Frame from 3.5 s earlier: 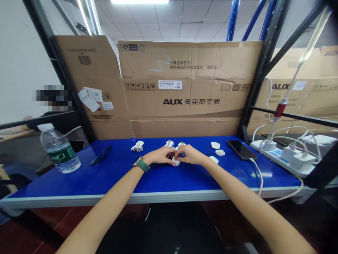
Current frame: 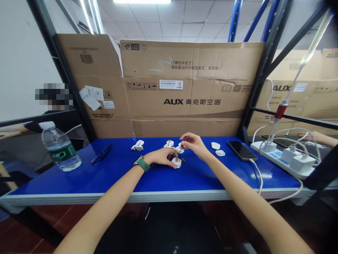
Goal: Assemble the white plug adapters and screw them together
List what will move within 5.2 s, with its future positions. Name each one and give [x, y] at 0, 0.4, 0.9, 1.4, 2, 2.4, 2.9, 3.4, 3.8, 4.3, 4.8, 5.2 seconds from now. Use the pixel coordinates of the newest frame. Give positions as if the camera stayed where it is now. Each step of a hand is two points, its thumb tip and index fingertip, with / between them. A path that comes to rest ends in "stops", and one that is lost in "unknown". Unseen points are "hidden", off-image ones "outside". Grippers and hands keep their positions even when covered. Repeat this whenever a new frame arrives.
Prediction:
right hand: [181, 143]/[181, 140] [181, 145]/[180, 141] [180, 146]/[180, 142] [182, 142]/[182, 140] [182, 144]/[180, 141] [181, 146]/[180, 142] [181, 146]/[179, 143] [181, 145]/[180, 142] [180, 147]/[178, 141] [180, 143]/[175, 137] [178, 146]/[175, 140] [181, 142]/[176, 136]

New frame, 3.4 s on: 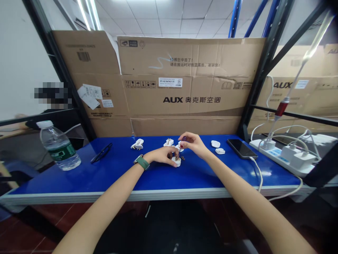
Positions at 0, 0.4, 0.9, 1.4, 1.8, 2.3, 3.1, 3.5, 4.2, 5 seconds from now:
white plug adapter: [176, 162] [176, 162] [176, 161] [177, 161] [177, 161] [176, 161] [177, 161] [177, 161] [177, 161] [172, 155]
small red-handled screwdriver: [181, 147] [181, 147] [179, 147] [179, 147] [180, 146] [179, 146] [180, 147] [181, 147] [180, 147] [190, 142]
left hand: [177, 168]/[178, 160] [178, 168]/[178, 160] [178, 168]/[180, 160] [178, 168]/[180, 160] [178, 168]/[180, 160] [178, 168]/[180, 160] [177, 168]/[180, 159] [177, 168]/[179, 159] [178, 168]/[179, 159] [174, 160]/[175, 154]
right hand: [181, 144]/[179, 140] [179, 145]/[177, 139] [180, 142]/[175, 136] [178, 144]/[174, 138] [181, 141]/[175, 134] [181, 141]/[175, 135] [179, 143]/[177, 140] [178, 143]/[177, 138] [178, 144]/[177, 141] [189, 131]/[187, 129]

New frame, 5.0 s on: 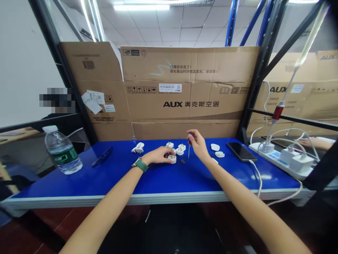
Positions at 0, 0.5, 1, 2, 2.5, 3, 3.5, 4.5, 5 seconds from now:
white plug adapter: [172, 159] [172, 151] stops
small red-handled screwdriver: [189, 145] [186, 144] [184, 152] hidden hidden hidden hidden hidden hidden
white plug base with pins: [139, 150] [139, 150] [145, 150] [157, 149] [158, 151] [162, 147] [171, 151] stops
white plug cover: [215, 161] [215, 161] [214, 161] [213, 162] [190, 148] [191, 143] [181, 148] [180, 149] [178, 147]
left hand: [174, 164]/[175, 157] [173, 156]/[174, 146] [147, 146]/[144, 144] [162, 155]/[161, 149] [163, 156]/[160, 151] [166, 154]/[164, 144] [175, 162]/[175, 149] [182, 156]/[182, 144] [181, 155]/[181, 141]
right hand: [189, 135]/[187, 133] [186, 141]/[182, 141] [183, 155]/[182, 156] [202, 158]/[209, 156] [189, 145]/[188, 145] [193, 137]/[187, 141] [178, 152]/[178, 144] [180, 141]/[182, 148] [180, 144]/[182, 148]

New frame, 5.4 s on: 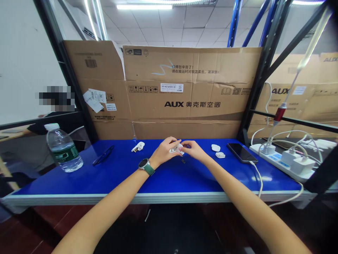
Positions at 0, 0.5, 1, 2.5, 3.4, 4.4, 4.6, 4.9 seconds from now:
white plug base with pins: [174, 149] [173, 150] [174, 162] [176, 165] stops
white plug cover: [178, 147] [174, 152] [174, 165] [176, 167] stops
left hand: [181, 155]/[182, 141] [174, 156]/[176, 148] [173, 171]/[176, 160] [175, 171]/[176, 163] [176, 172]/[175, 163] [176, 173]/[179, 163] stops
right hand: [179, 148]/[179, 148] [183, 151]/[181, 152] [184, 161]/[182, 162] [179, 162]/[175, 162] [178, 164]/[175, 164] [189, 137]/[187, 144] [187, 139]/[186, 146] [187, 139]/[185, 146]

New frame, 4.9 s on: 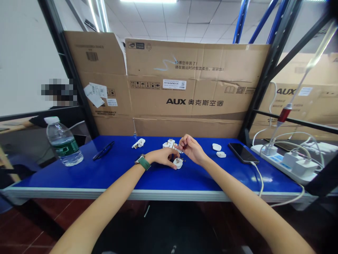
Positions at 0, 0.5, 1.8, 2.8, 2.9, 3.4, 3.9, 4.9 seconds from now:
right hand: [188, 137]/[187, 144] [188, 137]/[187, 144] [188, 139]/[186, 147] [183, 141]/[179, 138] [182, 141]/[178, 138] [180, 144]/[178, 141] [181, 143]/[176, 138] [182, 143]/[177, 139]

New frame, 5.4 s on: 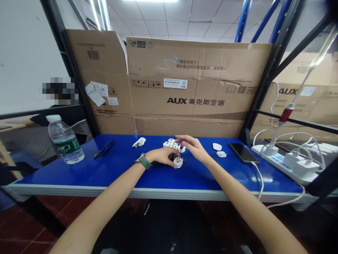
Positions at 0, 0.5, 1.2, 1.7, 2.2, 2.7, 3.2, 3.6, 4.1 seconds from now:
small red-handled screwdriver: [180, 148] [179, 150] [191, 142] [187, 143] hidden hidden hidden hidden hidden
white plug base with pins: [178, 162] [178, 162] [170, 158] [164, 149] [164, 148] [164, 148] [164, 148] [164, 148] hidden
white plug cover: [178, 165] [179, 165] [170, 160] [164, 151] [164, 150] [164, 150] [164, 150] [164, 150] hidden
white plug base with pins: [136, 144] [136, 144] [136, 144] [136, 144] [138, 143] [139, 141] [144, 134] [165, 143] [173, 146]
white plug cover: [222, 154] [222, 154] [222, 154] [222, 154] [222, 154] [222, 154] [220, 154] [204, 152] [194, 153]
left hand: [177, 170]/[180, 160] [177, 169]/[180, 160] [170, 164]/[169, 156] [166, 153]/[163, 143] [144, 145]/[139, 141] [140, 145]/[140, 143] [146, 137]/[143, 132] [167, 147]/[169, 140] [173, 152]/[176, 143]
right hand: [182, 143]/[176, 138] [180, 146]/[175, 142] [194, 132]/[191, 129] [185, 143]/[184, 144] [189, 154]/[186, 153] [195, 150]/[193, 149] [213, 149]/[215, 145] [204, 151]/[203, 148] [194, 158]/[191, 151]

